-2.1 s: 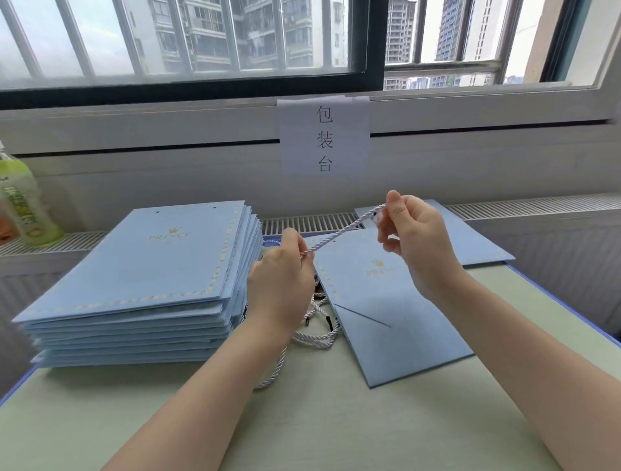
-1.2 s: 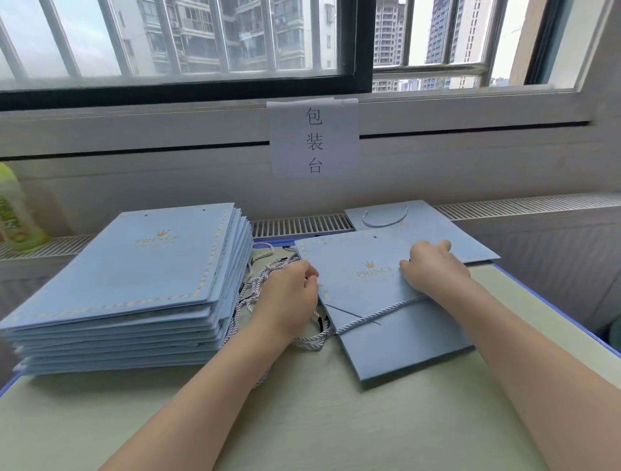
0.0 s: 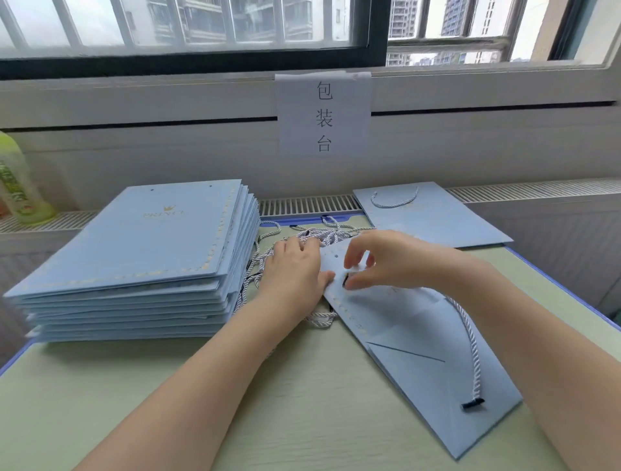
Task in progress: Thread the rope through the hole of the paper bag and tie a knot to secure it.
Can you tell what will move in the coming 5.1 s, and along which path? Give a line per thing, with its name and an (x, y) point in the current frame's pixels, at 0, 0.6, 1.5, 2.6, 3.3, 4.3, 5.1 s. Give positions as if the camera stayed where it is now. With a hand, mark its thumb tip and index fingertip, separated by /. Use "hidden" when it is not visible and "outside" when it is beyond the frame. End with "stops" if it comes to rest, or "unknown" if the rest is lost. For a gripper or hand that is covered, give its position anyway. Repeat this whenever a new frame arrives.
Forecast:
light blue paper bag: (427, 335) (430, 333) (426, 322) (430, 325) (432, 324) (422, 315) (425, 314)
twisted silver rope with black tips: (461, 313) (501, 385) (488, 373) (497, 397) (461, 333) (389, 285) (413, 293)
left hand: (331, 265)/(315, 240) (310, 264)/(315, 250) (317, 230)/(321, 225) (318, 230)/(324, 237) (317, 215)/(328, 242) (318, 223)/(315, 251) (326, 224)/(315, 249)
right hand: (344, 281)/(346, 268) (341, 248)/(340, 252) (342, 239)/(346, 240) (331, 238)/(341, 240) (334, 244)/(327, 224) (332, 244)/(341, 250) (340, 232)/(339, 234)

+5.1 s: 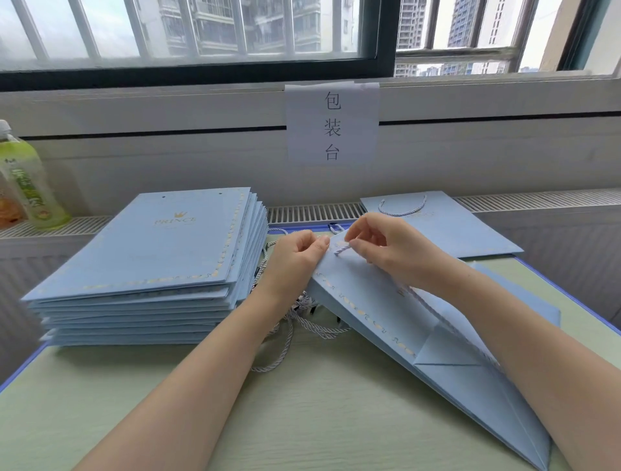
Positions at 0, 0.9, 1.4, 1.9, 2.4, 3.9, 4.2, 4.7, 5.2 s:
light blue paper bag: (435, 325) (435, 338) (429, 341) (423, 350) (415, 347) (405, 338) (436, 324) (407, 293) (329, 222)
twisted silver rope with black tips: (422, 303) (387, 254) (366, 277) (390, 306) (386, 318) (381, 305) (397, 285) (405, 242) (320, 198)
left hand: (334, 233)/(323, 257) (342, 268)/(333, 248) (344, 276)/(322, 275) (351, 280)/(330, 256) (323, 273)/(328, 269) (307, 268)/(333, 257) (337, 243)/(335, 262) (299, 224)/(302, 229) (228, 192)/(226, 195)
right hand: (349, 240)/(347, 243) (404, 244)/(411, 247) (373, 245)/(372, 250) (361, 282)/(369, 278) (356, 248)/(352, 246) (345, 238)/(336, 241) (388, 208)/(379, 203) (413, 211)/(404, 207) (423, 243)/(390, 209)

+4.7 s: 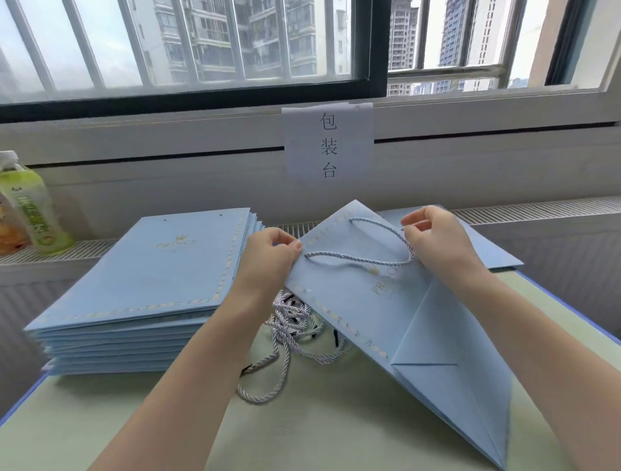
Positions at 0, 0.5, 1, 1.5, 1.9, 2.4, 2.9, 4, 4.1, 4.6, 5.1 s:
light blue paper bag: (408, 311) (327, 236) (347, 162) (392, 207) (425, 213) (441, 222) (430, 232) stops
light blue paper bag: (161, 265) (161, 265) (161, 265) (161, 265) (161, 265) (161, 265) (161, 265) (148, 268) (147, 268) (169, 267) (323, 243)
twisted silver rope with black tips: (403, 258) (317, 218) hidden hidden hidden hidden hidden hidden hidden hidden hidden
left hand: (297, 245)/(300, 250) (227, 215)/(225, 218) (239, 184)/(258, 171) (328, 262)/(328, 227) (326, 273)/(325, 240) (327, 287)/(324, 261) (308, 286)/(307, 273) (222, 262)/(223, 260) (219, 257)/(226, 257) (243, 244)/(245, 249) (321, 263)/(324, 246)
right hand: (409, 228)/(400, 224) (421, 259)/(387, 226) (414, 189)/(428, 211) (455, 191)/(441, 207) (447, 236)/(442, 227) (458, 233)/(448, 244) (391, 241)/(383, 238) (318, 302)/(312, 293) (320, 300)/(313, 295) (325, 284)/(319, 287) (388, 245)/(376, 251)

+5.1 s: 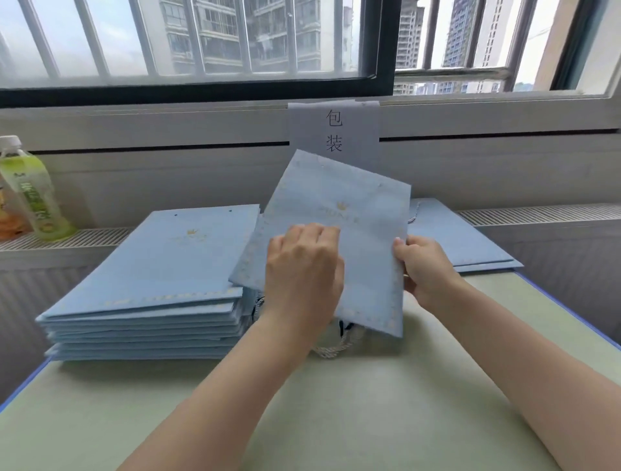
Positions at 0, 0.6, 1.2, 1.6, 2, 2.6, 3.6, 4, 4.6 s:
light blue paper bag: (330, 238) (410, 289) (420, 304) (420, 304) (420, 304) (413, 312) (425, 328) (431, 341) (447, 350)
twisted silver rope with black tips: hidden hidden (367, 270) (378, 255) (395, 282) (384, 288) (405, 307) (412, 332) (429, 359)
left hand: (327, 258)/(330, 242) (301, 281)/(306, 280) (335, 268)/(366, 260) (331, 269)/(345, 256) (335, 277)/(346, 270) (328, 246)/(328, 251) (324, 267)/(320, 252) (343, 296)/(319, 255) (331, 274)/(313, 262)
right hand: (393, 243)/(381, 248) (467, 247)/(461, 258) (341, 265)/(344, 271) (422, 186)/(404, 221) (442, 257)/(438, 263) (437, 249)/(434, 258) (432, 247)/(416, 241) (388, 259)/(381, 264) (353, 269)/(337, 269)

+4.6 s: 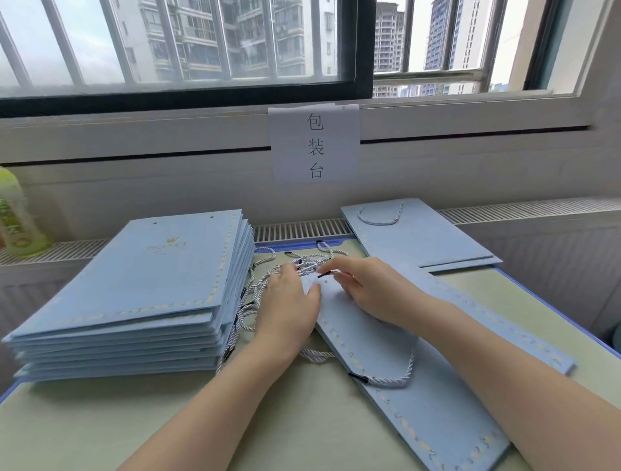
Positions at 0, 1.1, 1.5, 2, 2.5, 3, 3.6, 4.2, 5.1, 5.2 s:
light blue paper bag: (427, 350) (428, 350) (435, 345) (430, 341) (427, 341) (419, 350) (421, 355) (425, 360) (427, 366) (427, 367)
twisted silver rope with black tips: (412, 359) (416, 364) (424, 359) (423, 360) (422, 355) (394, 334) (401, 350) (377, 251) (389, 296) (389, 310)
left hand: (314, 278)/(295, 267) (309, 275)/(311, 262) (312, 253)/(317, 256) (318, 260)/(329, 260) (309, 260)/(320, 258) (300, 275)/(307, 275) (303, 272)/(301, 277) (310, 272)/(305, 281) (316, 302)/(333, 315) (316, 300)/(335, 310)
right hand: (335, 272)/(319, 273) (327, 277)/(329, 278) (330, 266)/(327, 250) (329, 266)/(327, 249) (328, 263)/(328, 252) (330, 267)/(334, 264) (313, 284)/(322, 275) (366, 234)/(362, 232) (377, 230)/(369, 235) (386, 247)/(370, 251)

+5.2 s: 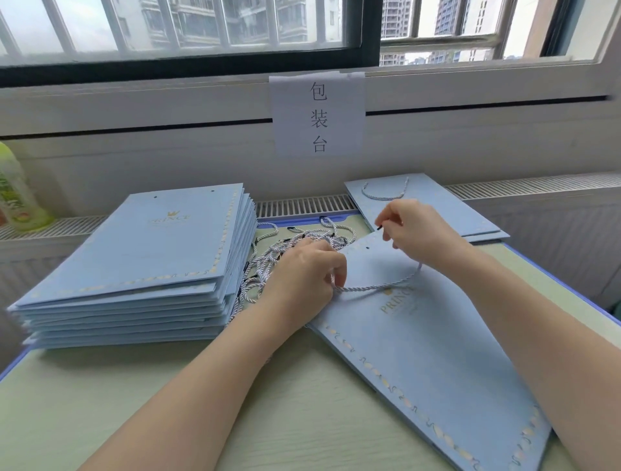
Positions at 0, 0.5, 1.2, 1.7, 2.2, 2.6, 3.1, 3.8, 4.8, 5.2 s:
light blue paper bag: (432, 335) (426, 342) (409, 346) (402, 353) (399, 351) (400, 351) (409, 347) (354, 254) (301, 115) (332, 130)
twisted silver rope with black tips: (393, 284) (387, 292) (374, 300) (368, 313) (365, 315) (364, 308) (370, 223) (346, 220) hidden hidden
left hand: (319, 273)/(339, 282) (322, 258)/(326, 240) (307, 248)/(317, 254) (314, 265)/(328, 258) (317, 265)/(325, 255) (302, 264)/(322, 260) (329, 253)/(320, 269) (262, 197)/(269, 213) (265, 180)/(259, 171) (314, 228)/(304, 206)
right hand: (391, 220)/(375, 224) (365, 243)/(357, 245) (347, 241)/(345, 242) (333, 249)/(328, 253) (331, 241)/(327, 240) (337, 242)/(331, 239) (380, 187)/(377, 178) (348, 192)/(346, 196) (397, 147)/(418, 135) (432, 125)/(441, 118)

